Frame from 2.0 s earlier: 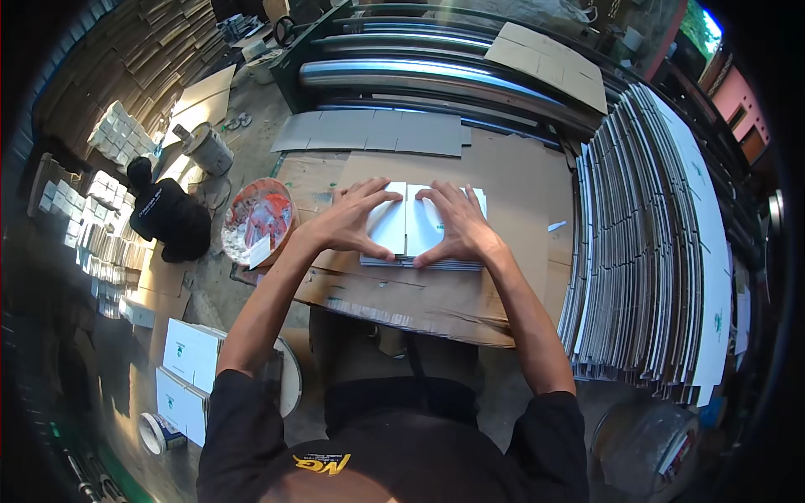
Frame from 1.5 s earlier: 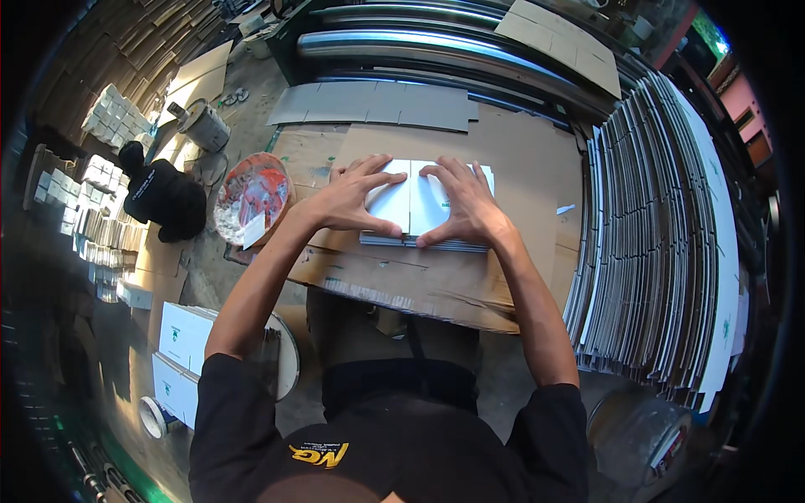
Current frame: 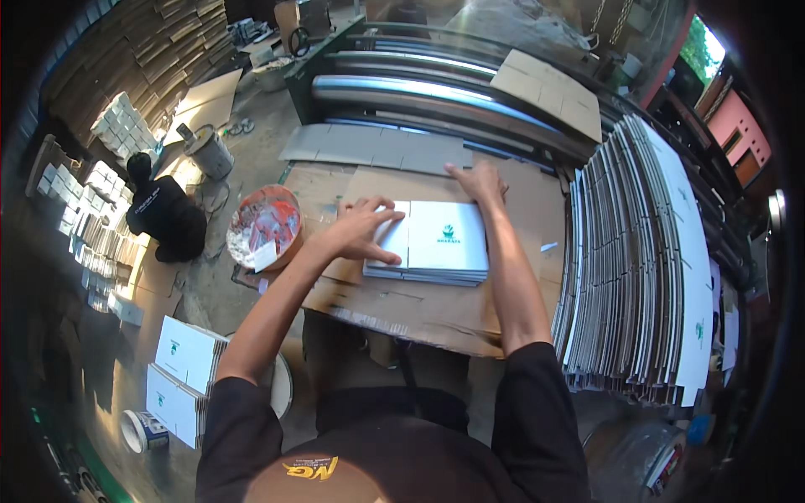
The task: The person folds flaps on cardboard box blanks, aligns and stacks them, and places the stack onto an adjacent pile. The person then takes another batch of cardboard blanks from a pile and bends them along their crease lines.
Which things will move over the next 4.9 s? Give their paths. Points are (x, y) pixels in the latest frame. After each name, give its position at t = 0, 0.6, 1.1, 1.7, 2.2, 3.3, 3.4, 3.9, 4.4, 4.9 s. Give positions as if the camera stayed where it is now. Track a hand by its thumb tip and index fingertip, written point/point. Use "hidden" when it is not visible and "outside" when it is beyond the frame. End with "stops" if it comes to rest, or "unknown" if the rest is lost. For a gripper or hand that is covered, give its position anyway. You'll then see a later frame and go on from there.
stack of folded white cardboard boxes: (425, 240) (418, 241) (427, 273) (414, 265) stops
cardboard box blank: (377, 147) (389, 147) (415, 224) (394, 227) (392, 231) (393, 233) (393, 233) (395, 233) (399, 232) (424, 232)
white glue spreader card: (264, 257) (264, 257) (264, 257) (264, 257) (264, 257) (298, 207) (303, 208) (244, 218) (253, 261) (253, 261)
left hand: (394, 266)/(399, 215) (392, 266)/(391, 222) (397, 271)/(395, 236) (392, 267)/(393, 242) (356, 289)/(345, 263) (273, 200)/(271, 196) (278, 200)/(276, 197) (222, 215)/(218, 211) (336, 280)/(327, 262) (392, 256)/(394, 208)
right hand: (445, 172)/(470, 173) (463, 148)/(464, 147) (511, 222)/(516, 185) (428, 274)/(422, 218) (424, 278)/(420, 213) stops

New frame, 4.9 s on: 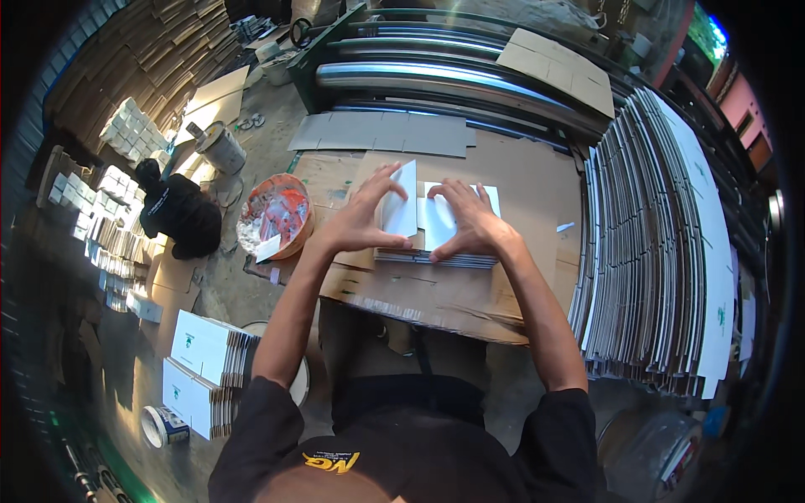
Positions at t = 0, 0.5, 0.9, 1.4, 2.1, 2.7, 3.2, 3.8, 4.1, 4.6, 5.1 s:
cardboard box blank: (435, 213) (445, 211) (442, 208) (436, 208) (422, 230) (422, 230) hidden hidden hidden hidden hidden
cardboard box blank: (382, 132) (382, 132) (382, 132) (382, 132) (384, 138) (418, 184) (412, 212) stops
white glue spreader card: (267, 248) (267, 248) (267, 248) (267, 248) (267, 248) (267, 248) (267, 248) (267, 248) (267, 248) (267, 248) (253, 215)
left hand: (407, 241)/(408, 191) (404, 258)/(408, 200) (409, 252)/(406, 203) (411, 250)/(408, 202) (412, 251)/(411, 204) (419, 248)/(411, 216) (417, 252)/(422, 218) (410, 252)/(410, 221) (411, 255)/(407, 223) (291, 271)/(283, 262) (247, 222)/(242, 216)
right hand: (437, 261)/(434, 196) (433, 262)/(437, 196) (431, 262)/(438, 196) (428, 272)/(425, 207) (447, 155)/(474, 127) (560, 173)/(558, 153) (439, 267)/(447, 210) (450, 258)/(444, 202) stops

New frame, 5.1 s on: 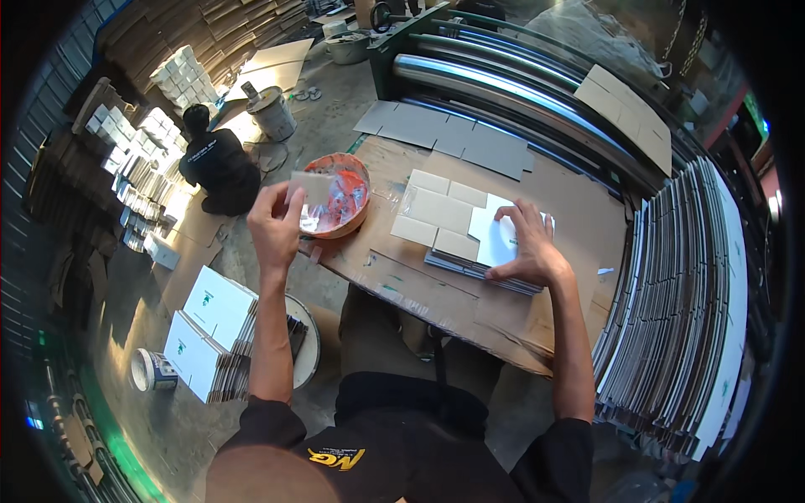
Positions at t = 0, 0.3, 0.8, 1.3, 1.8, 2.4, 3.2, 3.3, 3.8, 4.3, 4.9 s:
cardboard box blank: (470, 224) (471, 223) (473, 223) (473, 224) (473, 223) (494, 233) stops
white glue spreader card: (311, 187) (372, 179) (367, 182) (317, 199) (317, 223) stops
left hand: (302, 193)/(298, 185) (353, 171)/(350, 167) (349, 173)/(345, 170) (302, 201)/(295, 188) (413, 241)/(412, 234) (446, 264)/(468, 204) unknown
right hand: (493, 279)/(501, 218) (492, 281)/(501, 219) (493, 279)/(502, 220) (494, 280)/(503, 220) (492, 280)/(500, 220) (487, 277)/(498, 220) (484, 282)/(496, 209) (485, 283)/(494, 204) (480, 286)/(480, 217) (485, 277)/(495, 217) (490, 259)/(498, 206)

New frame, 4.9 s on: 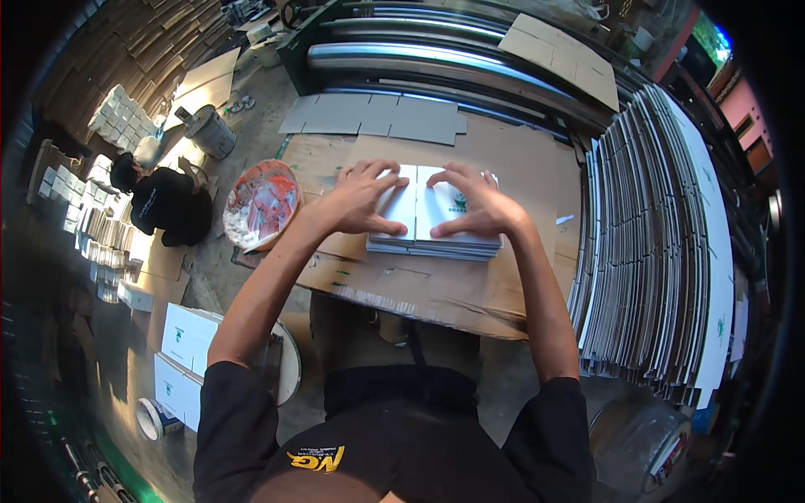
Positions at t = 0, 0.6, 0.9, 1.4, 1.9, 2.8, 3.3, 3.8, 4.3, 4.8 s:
cardboard box blank: (372, 117) (380, 113) (425, 106) (425, 205) (409, 194) (411, 200) (409, 199) (409, 201) (408, 200) hidden
white glue spreader card: (252, 235) (252, 235) (252, 235) (252, 235) (252, 235) (258, 243) (289, 184) (233, 205) (290, 189) (298, 188)
left hand: (400, 236)/(402, 179) (406, 239)/(402, 193) (403, 236)/(399, 188) (396, 245)/(396, 205) (404, 244)/(405, 207) (263, 245)/(251, 225) (278, 181)/(273, 173) (228, 207)/(223, 204) (276, 182)/(256, 177) (280, 187)/(263, 197)
right hand: (436, 235)/(435, 178) (463, 141)/(481, 116) (527, 124)/(525, 104) (502, 187)/(509, 155) (437, 249)/(436, 187) (441, 252)/(439, 186) (437, 252)/(437, 185) stops

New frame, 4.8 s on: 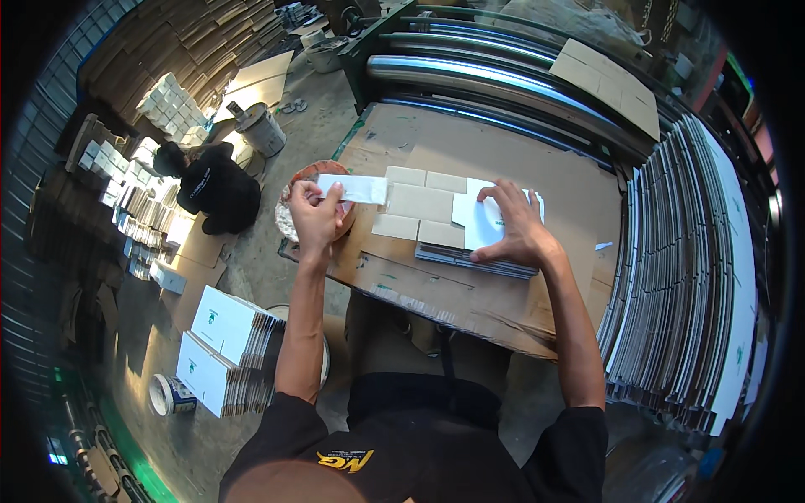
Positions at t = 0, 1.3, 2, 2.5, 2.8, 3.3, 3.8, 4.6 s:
cardboard box blank: hidden (459, 213) (478, 218) stops
white glue spreader card: (352, 189) (304, 233) stops
left hand: (334, 186)/(317, 194) (404, 233)/(406, 231) (436, 258)/(449, 196) (441, 241)/(443, 198) (444, 244)/(446, 201) (444, 246)/(448, 197) (442, 245)/(447, 196) (495, 178)/(499, 161)

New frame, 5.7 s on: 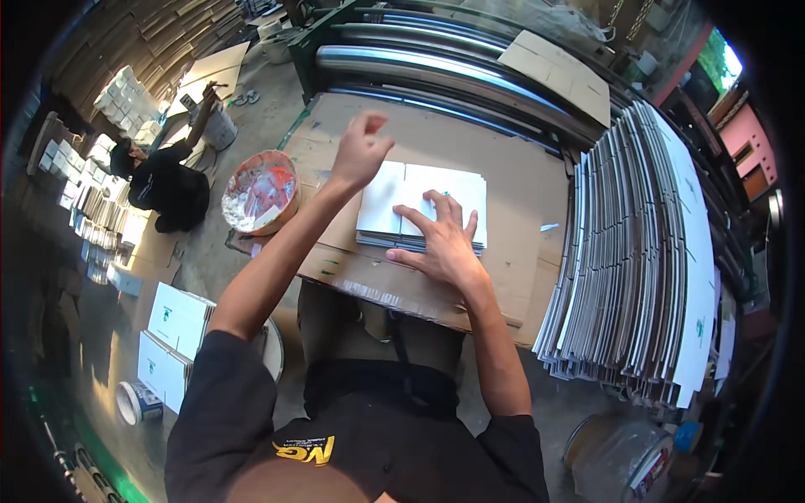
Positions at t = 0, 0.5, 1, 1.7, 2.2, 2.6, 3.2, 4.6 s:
stack of folded white cardboard boxes: (421, 211) (414, 207) (411, 207) (408, 208) (418, 207) (430, 210) (429, 195) (420, 209)
left hand: (395, 139)/(386, 117) (391, 194)/(369, 167) (393, 193)/(369, 162) (393, 196)/(368, 165) (392, 192)/(368, 162) (392, 190)/(366, 159) (383, 205)/(375, 153) (397, 197)/(391, 157)
right hand: (390, 259)/(402, 211) (456, 202)/(494, 175) (436, 193)/(490, 155) (462, 258)/(494, 222) (434, 375)/(437, 367) (465, 197)/(505, 184) (466, 212)/(498, 160) (455, 197)/(506, 162)

